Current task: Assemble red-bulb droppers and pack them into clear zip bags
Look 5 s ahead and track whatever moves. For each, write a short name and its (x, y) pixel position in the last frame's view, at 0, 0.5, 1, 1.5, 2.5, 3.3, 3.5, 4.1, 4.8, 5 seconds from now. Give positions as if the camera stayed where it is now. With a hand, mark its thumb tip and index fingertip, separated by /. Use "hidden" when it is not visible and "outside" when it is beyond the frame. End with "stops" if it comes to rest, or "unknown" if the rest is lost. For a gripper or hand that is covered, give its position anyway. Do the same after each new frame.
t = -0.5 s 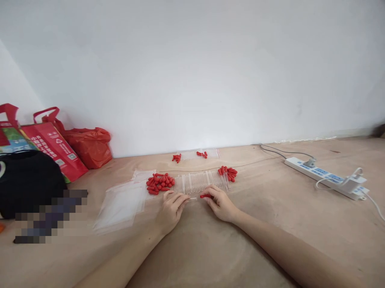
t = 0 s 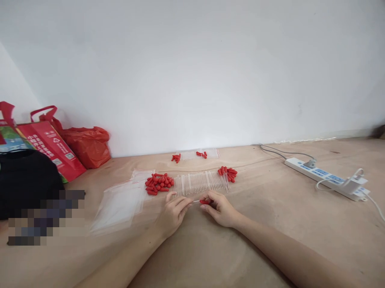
red rubber bulb: (205, 202) (206, 206) (206, 209) (206, 212) (202, 199) (225, 163) (224, 168) hidden hidden hidden
clear glass dropper tube: (193, 202) (194, 206) (194, 210) (195, 212) (189, 204) (228, 178) (226, 182) hidden hidden hidden
red rubber bulb: hidden hidden hidden hidden hidden hidden hidden (233, 167) (212, 198) (211, 202)
left hand: (189, 203)/(194, 203) (190, 208)/(198, 206) (190, 210)/(199, 209) (192, 212)/(200, 211) (189, 206)/(192, 201) (185, 206)/(186, 199) (185, 207)/(186, 200) (178, 199)/(176, 201) (183, 181)/(180, 184) (183, 179)/(181, 183)
right hand: (203, 205)/(201, 204) (204, 208)/(201, 211) (204, 212)/(201, 213) (201, 216)/(200, 215) (198, 210)/(198, 198) (225, 169)/(223, 168) (223, 170)/(223, 167) (230, 169)/(231, 172) (217, 202)/(213, 202) (215, 206)/(213, 202)

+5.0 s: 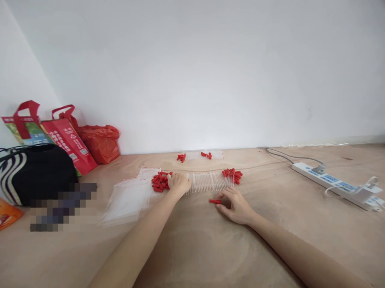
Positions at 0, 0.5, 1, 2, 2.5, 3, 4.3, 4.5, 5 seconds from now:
red rubber bulb: (215, 202) (211, 196) (207, 202) (209, 208) (210, 211) (207, 211) (225, 165) (228, 164) hidden
clear glass dropper tube: hidden (196, 197) (195, 202) (199, 207) (200, 210) (199, 210) (225, 180) (231, 180) hidden
left hand: (188, 178)/(186, 182) (187, 199)/(195, 199) (189, 202)/(196, 202) (192, 209)/(201, 206) (192, 210)/(202, 209) (193, 210)/(202, 211) (196, 207)/(198, 201) (196, 207)/(198, 205) (196, 208)/(198, 207)
right hand: (219, 206)/(217, 202) (213, 198)/(209, 199) (208, 205)/(200, 202) (208, 211)/(203, 210) (206, 215)/(205, 213) (203, 214)/(202, 214) (221, 171)/(220, 172) (229, 169)/(231, 162) (237, 170)/(237, 171)

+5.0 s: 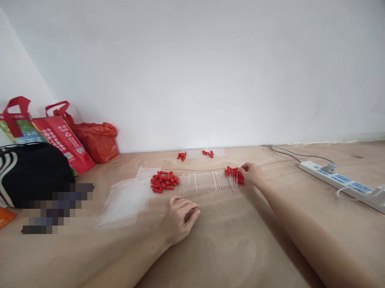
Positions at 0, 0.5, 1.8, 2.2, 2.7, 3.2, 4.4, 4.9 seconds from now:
red rubber bulb: hidden (246, 172) (214, 208) (216, 188) (209, 202) (209, 204) (209, 210) (213, 190)
clear glass dropper tube: hidden hidden (195, 170) (195, 195) (196, 202) (197, 204) (199, 210) (201, 202)
left hand: (197, 211)/(199, 210) (187, 203)/(186, 205) (194, 174)/(192, 175) (189, 199)/(194, 197) (190, 203)/(197, 203) (191, 206)/(200, 205) (194, 210)/(204, 210) (197, 211)/(199, 208)
right hand: (241, 169)/(241, 170) (243, 175)/(243, 177) (216, 210)/(210, 207) (217, 192)/(213, 191) (209, 205)/(203, 203) (205, 208)/(199, 205) (206, 214)/(202, 213) (209, 193)/(208, 189)

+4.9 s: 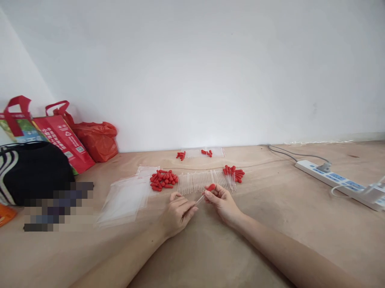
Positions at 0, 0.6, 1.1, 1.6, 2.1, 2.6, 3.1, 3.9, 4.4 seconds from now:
red rubber bulb: (211, 188) (231, 169) hidden hidden hidden hidden hidden hidden hidden
clear glass dropper tube: (199, 200) (233, 182) hidden hidden hidden hidden hidden hidden hidden
red rubber bulb: hidden hidden (243, 171) (249, 166) (218, 210) (217, 208) (217, 189) (208, 201) (208, 206)
clear glass dropper tube: hidden hidden hidden hidden hidden hidden (193, 192) (196, 201) (197, 205)
left hand: (195, 208)/(198, 206) (195, 209)/(196, 210) (194, 209)/(196, 211) (187, 196)/(187, 198) (215, 176)/(208, 176) (214, 174)/(209, 173) (187, 197)/(192, 194) (190, 203)/(197, 202) (190, 207)/(200, 206)
right hand: (207, 191)/(206, 187) (228, 168)/(232, 164) (241, 171)/(240, 172) (244, 167)/(245, 168) (220, 216)/(217, 213) (218, 211)/(211, 210) (218, 193)/(213, 190) (207, 205)/(199, 203) (207, 208)/(200, 207)

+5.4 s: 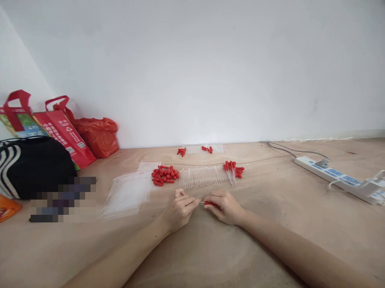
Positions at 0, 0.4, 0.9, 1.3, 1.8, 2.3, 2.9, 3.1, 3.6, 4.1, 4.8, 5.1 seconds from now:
red rubber bulb: (210, 203) (209, 203) (210, 183) (230, 157) (228, 161) hidden hidden hidden hidden hidden hidden hidden
clear glass dropper tube: (200, 202) (200, 202) (197, 195) (230, 172) (232, 175) hidden hidden hidden hidden hidden hidden hidden
red rubber bulb: hidden hidden hidden hidden hidden (241, 168) (223, 199) (222, 199) (223, 198) (219, 186) (207, 191) (208, 194)
clear glass dropper tube: hidden hidden hidden hidden hidden hidden hidden hidden hidden (192, 188) (196, 192) (197, 194)
left hand: (194, 203)/(202, 203) (194, 204)/(202, 203) (198, 199)/(204, 192) (193, 194)/(195, 191) (193, 197)/(195, 195) (193, 198)/(192, 202) (207, 173)/(206, 174) (219, 169)/(213, 171) (219, 168)/(216, 167) (189, 190)/(193, 191) (194, 194)/(199, 193) (194, 196)/(201, 194)
right hand: (206, 206)/(203, 206) (205, 206)/(203, 207) (208, 187)/(209, 187) (229, 161)/(233, 155) (227, 164)/(232, 157) (240, 167)/(241, 171) (225, 203)/(225, 204) (225, 201)/(225, 202) (225, 201)/(225, 202) (222, 187)/(216, 187) (206, 194)/(201, 195) (204, 197)/(198, 197)

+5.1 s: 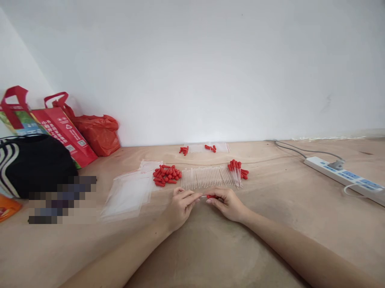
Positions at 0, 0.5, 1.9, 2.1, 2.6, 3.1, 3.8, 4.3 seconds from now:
red rubber bulb: (212, 197) (211, 202) (214, 201) (213, 202) (217, 184) (239, 161) hidden hidden
clear glass dropper tube: (200, 197) (201, 201) (202, 202) (201, 203) (202, 200) (239, 176) hidden hidden
left hand: (197, 199)/(205, 197) (197, 204)/(205, 202) (197, 202)/(201, 203) (197, 204)/(199, 207) (202, 208)/(204, 201) (199, 203)/(201, 203) stops
right hand: (207, 201)/(201, 200) (209, 206)/(205, 205) (210, 205)/(209, 202) (208, 206)/(207, 205) (213, 188)/(216, 182) (237, 159)/(236, 157) (246, 169)/(245, 172) (249, 167)/(250, 171)

